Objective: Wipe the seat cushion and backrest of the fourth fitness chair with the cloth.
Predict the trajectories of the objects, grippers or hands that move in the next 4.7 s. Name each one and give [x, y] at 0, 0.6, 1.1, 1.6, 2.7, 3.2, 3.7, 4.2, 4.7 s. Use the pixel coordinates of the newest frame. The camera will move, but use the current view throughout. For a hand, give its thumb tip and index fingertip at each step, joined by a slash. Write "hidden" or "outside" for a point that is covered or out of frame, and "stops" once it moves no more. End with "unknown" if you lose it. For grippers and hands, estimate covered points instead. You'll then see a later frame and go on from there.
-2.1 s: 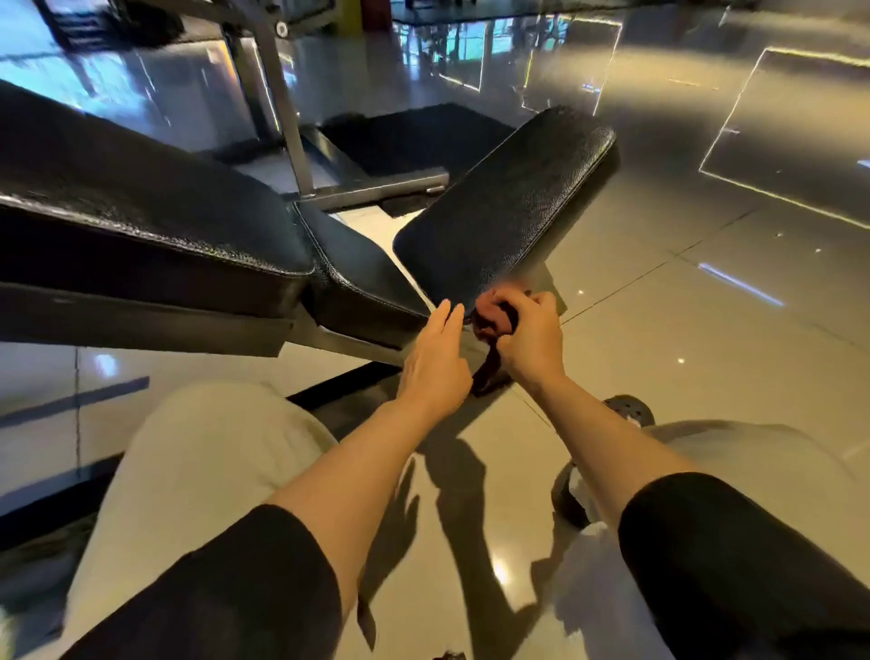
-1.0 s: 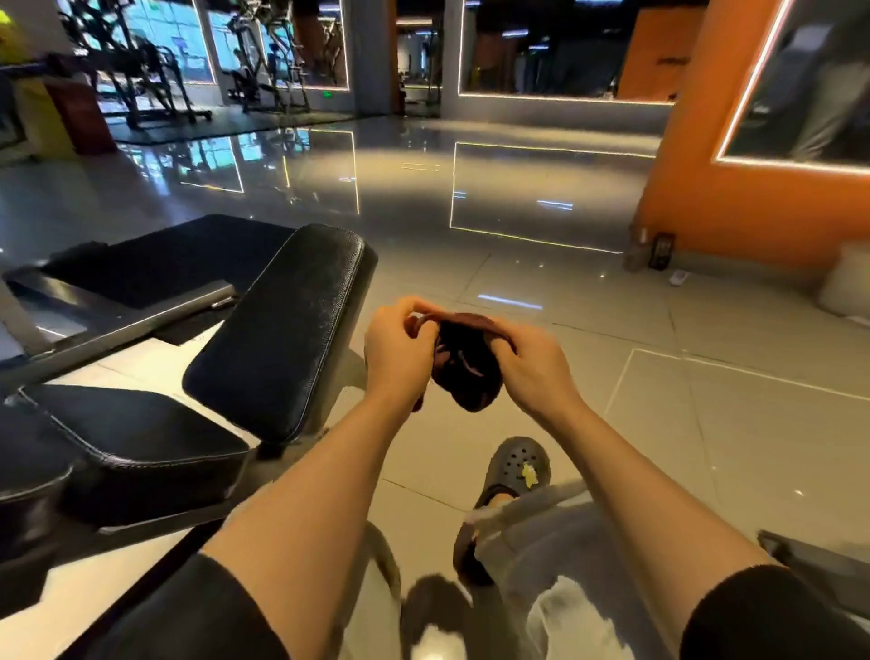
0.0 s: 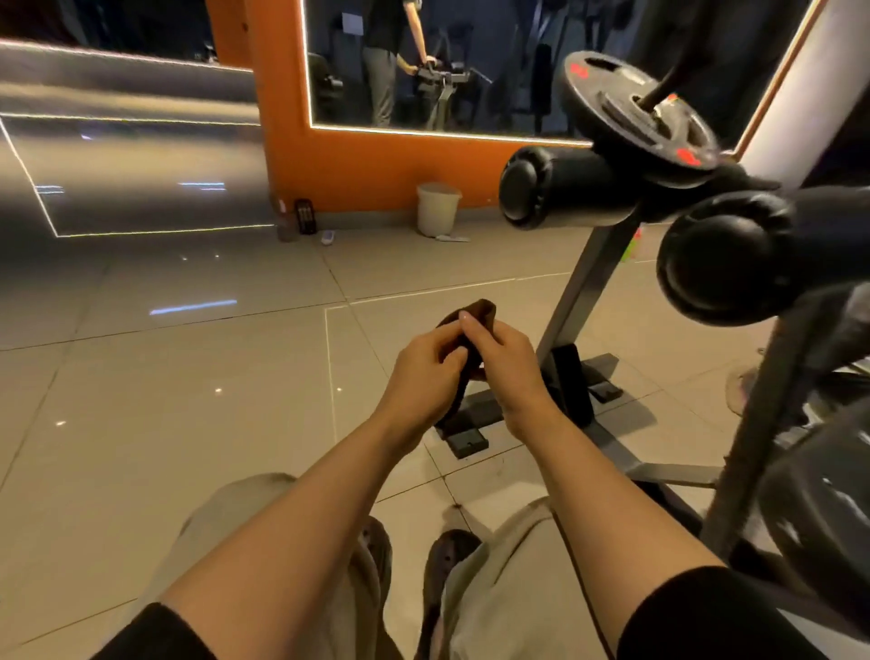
reddish-brown cleaning cloth: [469, 343] [625, 426] outside outside outside outside outside outside outside
left hand: [464, 343]/[482, 317] [624, 395]/[633, 349] outside outside [782, 528]/[836, 474] [760, 533]/[818, 474] [765, 534]/[829, 487] [782, 541]/[844, 500] [775, 540]/[843, 502]
right hand: [463, 316]/[447, 329] [671, 359]/[647, 345] outside outside outside [835, 489]/[820, 446] outside [824, 504]/[809, 465] [865, 512]/[845, 483]

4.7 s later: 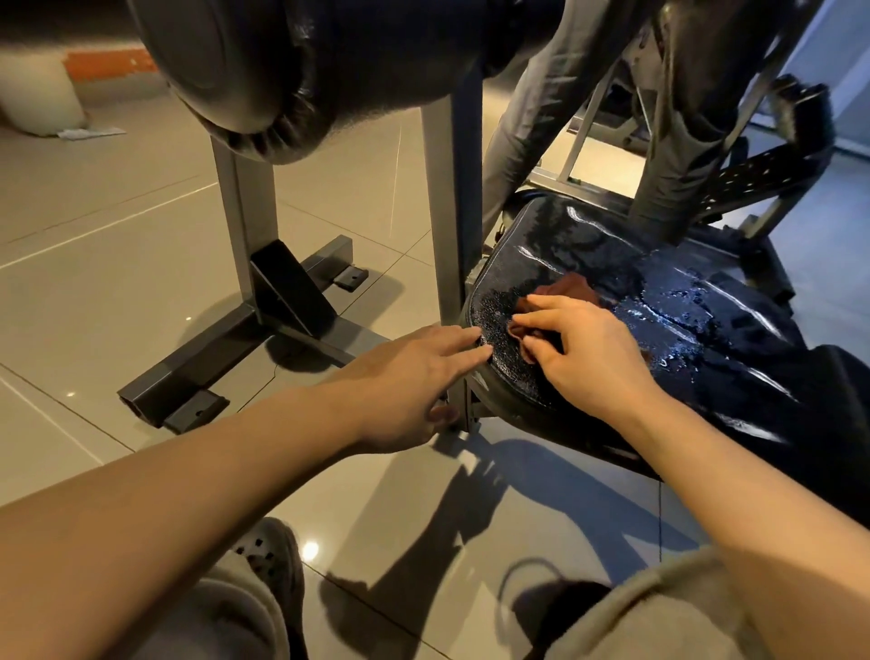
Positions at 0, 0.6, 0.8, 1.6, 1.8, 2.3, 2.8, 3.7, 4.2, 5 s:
reddish-brown cleaning cloth: [560, 295] [532, 281] [521, 283] [581, 314] [590, 325] [610, 339] [556, 331] [667, 369] [583, 351] [510, 303]
left hand: [461, 403]/[505, 334] [453, 416]/[502, 339] [460, 416]/[503, 341] [470, 418]/[518, 344] [471, 420]/[517, 344] [486, 422]/[524, 346] [493, 425]/[530, 349] [555, 457]/[595, 390] [518, 452]/[562, 380] [461, 397]/[507, 338]
right hand: [523, 332]/[508, 308] [508, 309]/[494, 277] [495, 332]/[475, 297] [581, 353]/[542, 313] [590, 348]/[567, 309] [616, 374]/[578, 337] [552, 373]/[518, 333] [664, 410]/[622, 367] [581, 390]/[546, 348] [507, 324]/[481, 294]

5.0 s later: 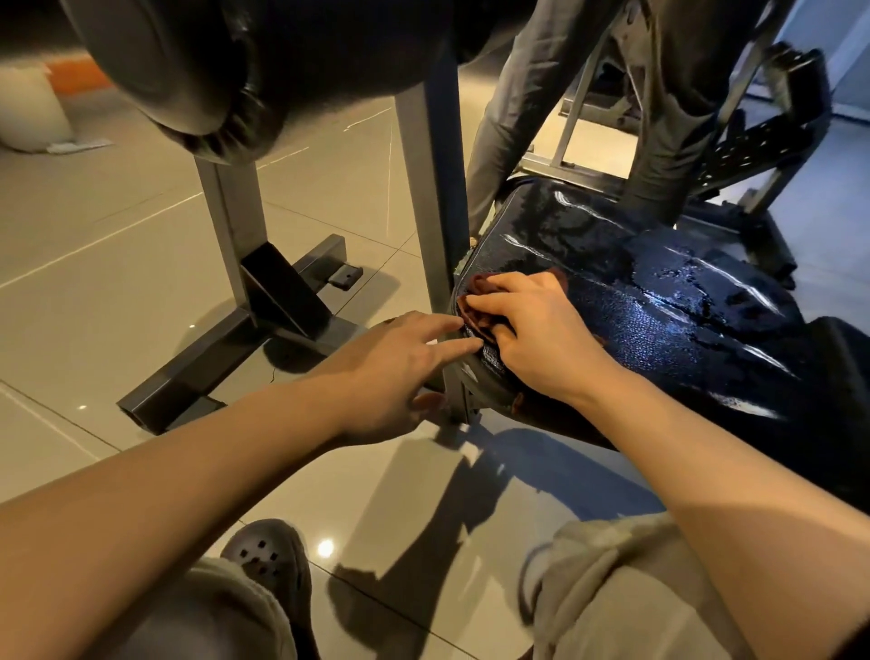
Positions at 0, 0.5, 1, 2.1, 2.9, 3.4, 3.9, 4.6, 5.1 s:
reddish-brown cleaning cloth: [496, 293] [563, 320] [680, 356] [548, 315] [582, 330] [616, 360] [832, 419] [810, 404] [633, 345]
left hand: [450, 391]/[493, 328] [513, 406]/[546, 345] [587, 429]/[613, 378] [499, 381]/[527, 325] [520, 386]/[538, 342] [574, 430]/[598, 380] [687, 460]/[704, 421] [647, 460]/[671, 421] [569, 449]/[601, 397]
right hand: [493, 315]/[467, 286] [564, 363]/[528, 329] [677, 390]/[638, 354] [529, 357]/[517, 316] [592, 357]/[562, 329] [622, 396]/[591, 356] [843, 449]/[806, 420] [813, 435]/[771, 401] [632, 395]/[601, 356]

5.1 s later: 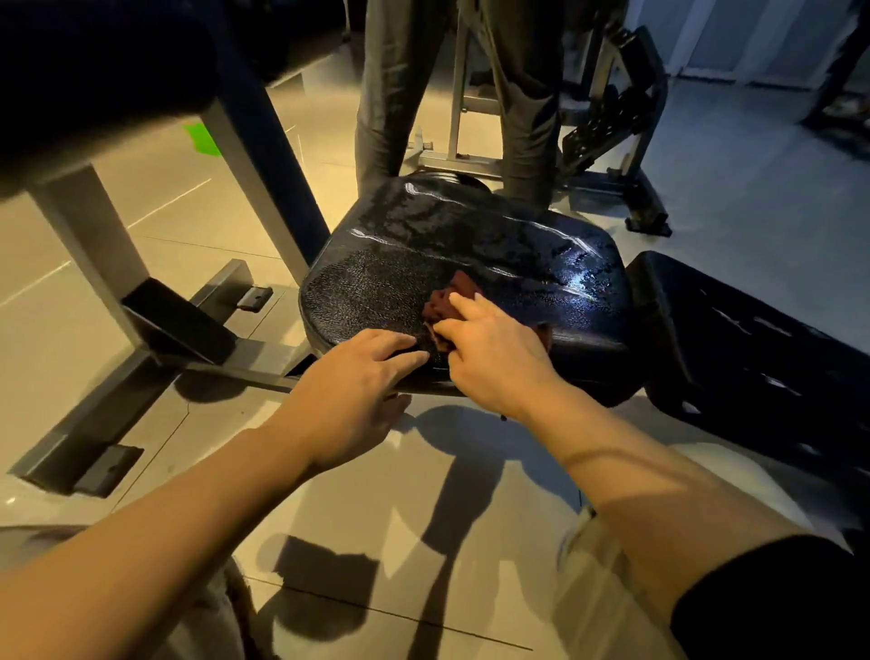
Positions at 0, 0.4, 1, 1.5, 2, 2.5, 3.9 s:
reddish-brown cleaning cloth: [449, 303] [461, 305] [582, 316] [500, 309] [549, 310] [442, 296] [454, 301]
left hand: [406, 402]/[426, 352] [439, 393]/[456, 359] [488, 401]/[502, 361] [451, 388]/[457, 352] [466, 399]/[474, 358] [422, 385]/[427, 347] [425, 385]/[432, 342]
right hand: [451, 345]/[430, 319] [471, 349]/[444, 327] [583, 342]/[566, 323] [515, 343]/[490, 320] [550, 343]/[527, 319] [457, 331]/[430, 310] [470, 335]/[442, 311]

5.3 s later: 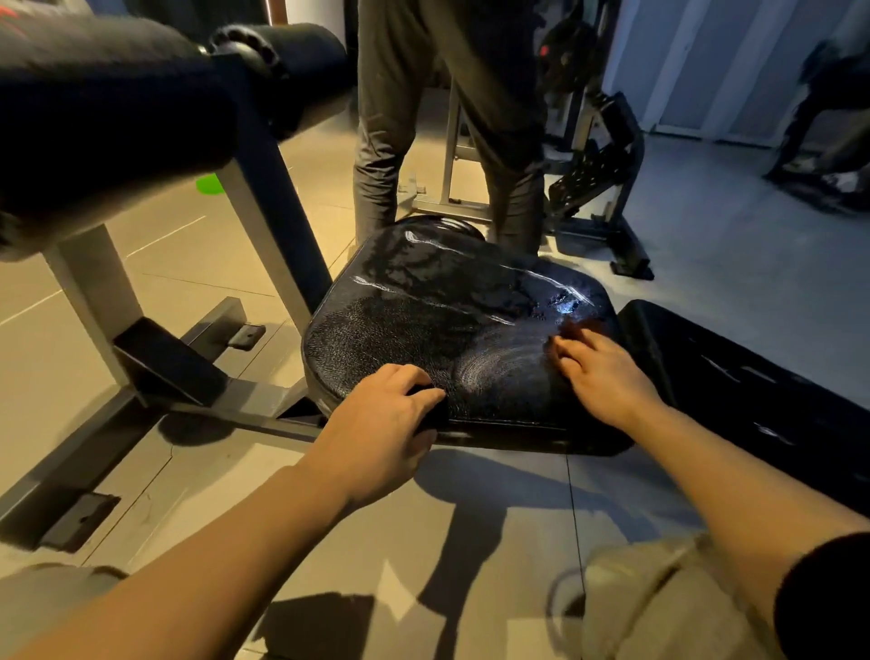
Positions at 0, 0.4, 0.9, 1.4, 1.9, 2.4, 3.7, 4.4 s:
reddish-brown cleaning cloth: [571, 337] [544, 342] [563, 326] [520, 314] [525, 302] [464, 297] [573, 307] [590, 341]
left hand: [436, 432]/[444, 389] [489, 438]/[491, 405] [535, 402]/[525, 383] [488, 369]/[484, 347] [504, 353]/[495, 347] [453, 343]/[453, 341] [457, 364]/[472, 356] [447, 402]/[450, 385]
right hand: [560, 353]/[553, 334] [544, 371]/[526, 350] [555, 351]/[542, 328] [516, 347]/[501, 324] [517, 329]/[504, 309] [456, 331]/[441, 313] [568, 332]/[555, 313] [583, 374]/[569, 345]

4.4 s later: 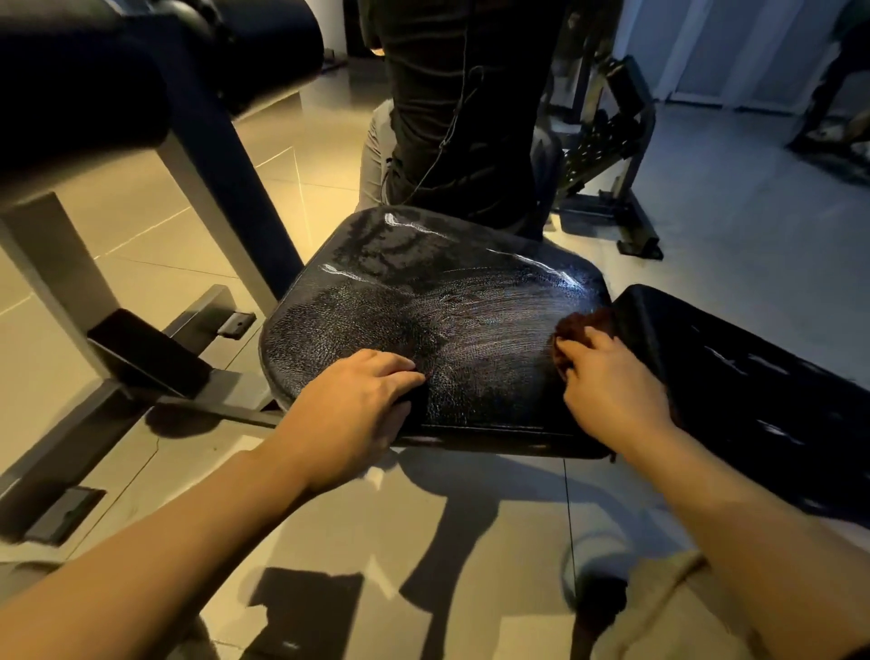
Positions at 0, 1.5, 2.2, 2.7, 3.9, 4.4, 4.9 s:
reddish-brown cleaning cloth: [578, 333] [435, 337] [431, 338] [554, 336] [492, 282] [419, 273] [358, 246]
left hand: [411, 406]/[419, 385] [399, 416]/[409, 381] [402, 420]/[414, 390] [451, 425]/[463, 395] [395, 355]/[403, 333] [369, 355]/[381, 324] [348, 350]/[355, 302]
right hand: [568, 370]/[555, 338] [430, 364]/[434, 316] [438, 366]/[437, 322] [547, 363]/[572, 308] [499, 310]/[492, 283] [432, 303]/[422, 275] [367, 271]/[360, 247]

